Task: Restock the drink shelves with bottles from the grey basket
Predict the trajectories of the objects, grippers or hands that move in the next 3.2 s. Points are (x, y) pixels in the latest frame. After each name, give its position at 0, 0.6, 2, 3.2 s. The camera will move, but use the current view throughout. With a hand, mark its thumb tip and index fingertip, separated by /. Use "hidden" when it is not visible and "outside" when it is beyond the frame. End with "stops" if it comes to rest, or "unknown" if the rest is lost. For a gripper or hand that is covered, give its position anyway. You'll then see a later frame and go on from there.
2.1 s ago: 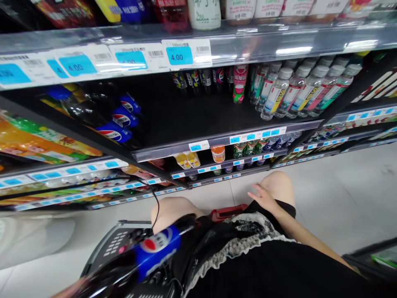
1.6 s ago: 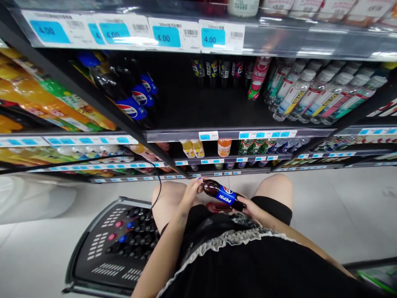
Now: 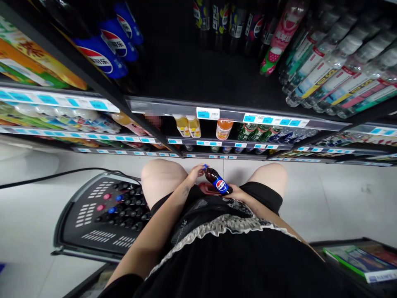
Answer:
Pepsi bottle with blue cap and blue label: (218, 182) (219, 183) (249, 143) (258, 167)
left hand: (205, 167)/(208, 167) (206, 168)/(209, 167) (217, 147)/(223, 123) (270, 199)/(250, 133)
right hand: (222, 198)/(222, 188) (222, 198)/(222, 188) (237, 179)/(243, 163) (252, 206)/(241, 171)

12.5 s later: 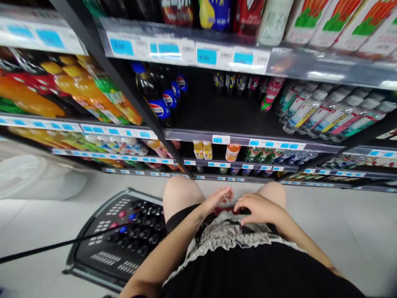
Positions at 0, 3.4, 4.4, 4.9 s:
right hand: (241, 226)/(235, 216) (237, 213)/(239, 201) (237, 206)/(236, 201) (245, 199)/(231, 198)

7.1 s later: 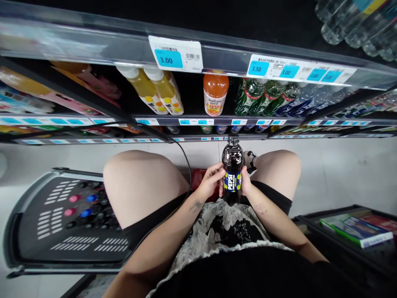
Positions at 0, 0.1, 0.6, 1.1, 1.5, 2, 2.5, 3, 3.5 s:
left hand: (226, 171)/(233, 167) (227, 175)/(234, 168) (227, 179)/(233, 175) (228, 180)/(232, 178) (228, 179)/(233, 176) (226, 176)/(233, 172) (226, 176)/(234, 171) (226, 174)/(230, 175) (221, 164)/(230, 166)

